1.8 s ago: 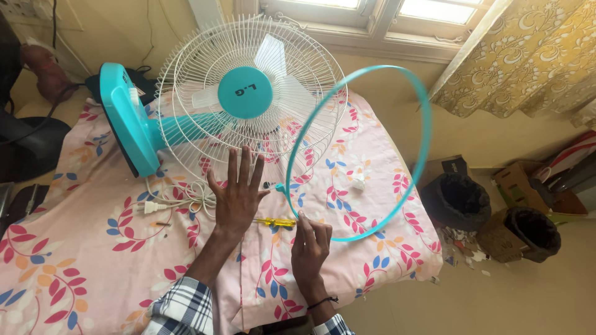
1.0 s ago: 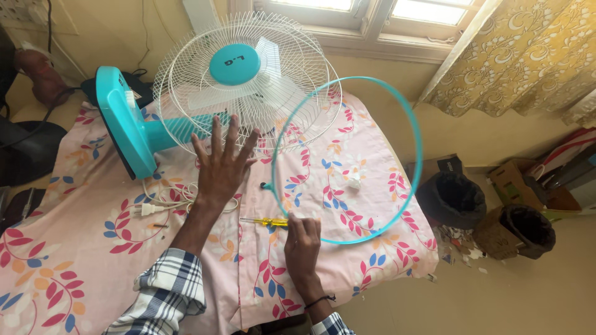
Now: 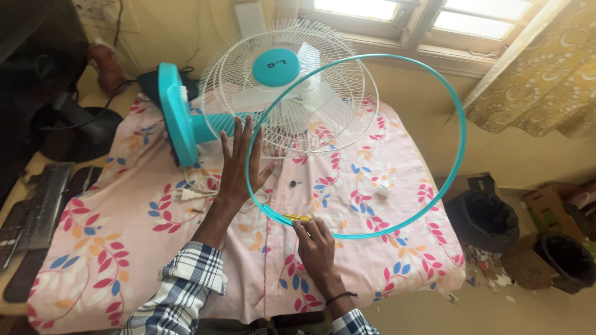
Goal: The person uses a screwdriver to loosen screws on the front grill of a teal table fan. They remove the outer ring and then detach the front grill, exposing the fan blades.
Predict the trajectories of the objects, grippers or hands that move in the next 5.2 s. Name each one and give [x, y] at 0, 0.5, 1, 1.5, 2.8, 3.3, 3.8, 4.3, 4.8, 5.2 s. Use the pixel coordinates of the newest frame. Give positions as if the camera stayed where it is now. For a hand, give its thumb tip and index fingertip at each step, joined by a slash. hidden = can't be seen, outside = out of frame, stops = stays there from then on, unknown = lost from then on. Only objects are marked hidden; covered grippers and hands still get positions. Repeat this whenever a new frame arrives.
teal plastic outer ring: [356, 146] [261, 102] [162, 104] [174, 126] [77, 132] [120, 147] [99, 138] [83, 152] [79, 158] [79, 159]
left hand: [275, 164]/[258, 125] [154, 178]/[178, 169] [127, 216]/[136, 207] [102, 216]/[116, 205] [77, 221]/[64, 197] [93, 174]/[80, 162] [57, 212]/[88, 182] [61, 249]/[83, 223] [67, 260]/[62, 257] [153, 259]/[138, 253]
right hand: [299, 230]/[295, 222] [251, 217]/[240, 209] [206, 224]/[192, 220] [220, 227]/[204, 221] [174, 202]/[178, 174] [167, 205]/[178, 187] [181, 211]/[185, 201] [230, 212]/[232, 203] [249, 210]/[246, 203] [250, 216]/[247, 209]

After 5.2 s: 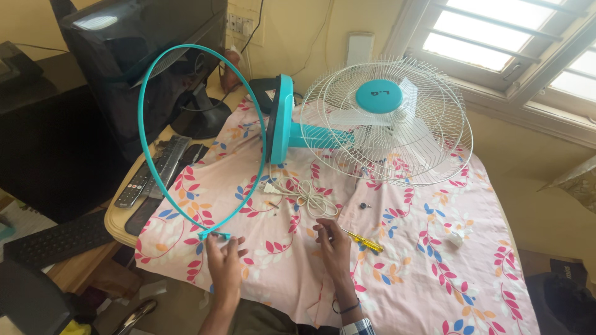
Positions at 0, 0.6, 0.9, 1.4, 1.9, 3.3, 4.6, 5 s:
teal plastic outer ring: [202, 140] [185, 145] stops
white wire front grill with teal cap: [383, 112] [383, 112] [383, 112] [383, 112] [384, 115] [388, 142] [374, 137] [375, 140]
left hand: [234, 237]/[222, 228] [287, 250]/[253, 227] [303, 239]/[286, 215] [324, 174]/[314, 167] [328, 146]/[328, 148] [316, 178]/[311, 171] [280, 157]/[270, 143] [279, 149]/[269, 134]
right hand: [320, 227]/[319, 220] [335, 232]/[333, 224] [338, 231]/[338, 223] [376, 232]/[375, 224] [372, 232]/[375, 226] [403, 222]/[409, 213] [404, 211]/[405, 199] [404, 212]/[409, 200]

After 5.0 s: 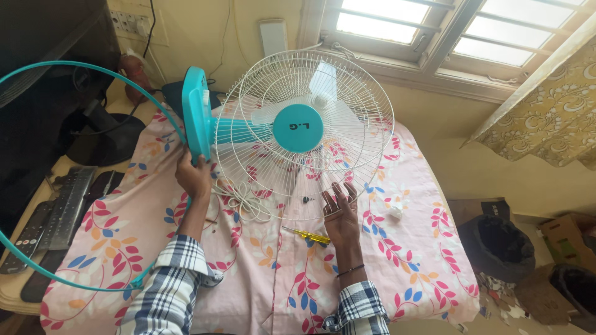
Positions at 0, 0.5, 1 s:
white wire front grill with teal cap: [301, 129] [299, 136] [294, 148]
left hand: [203, 157]/[188, 143] [214, 165]/[201, 154] [249, 171]/[240, 151]
right hand: [343, 196]/[347, 184] [345, 202]/[353, 190] [329, 235]/[346, 216]

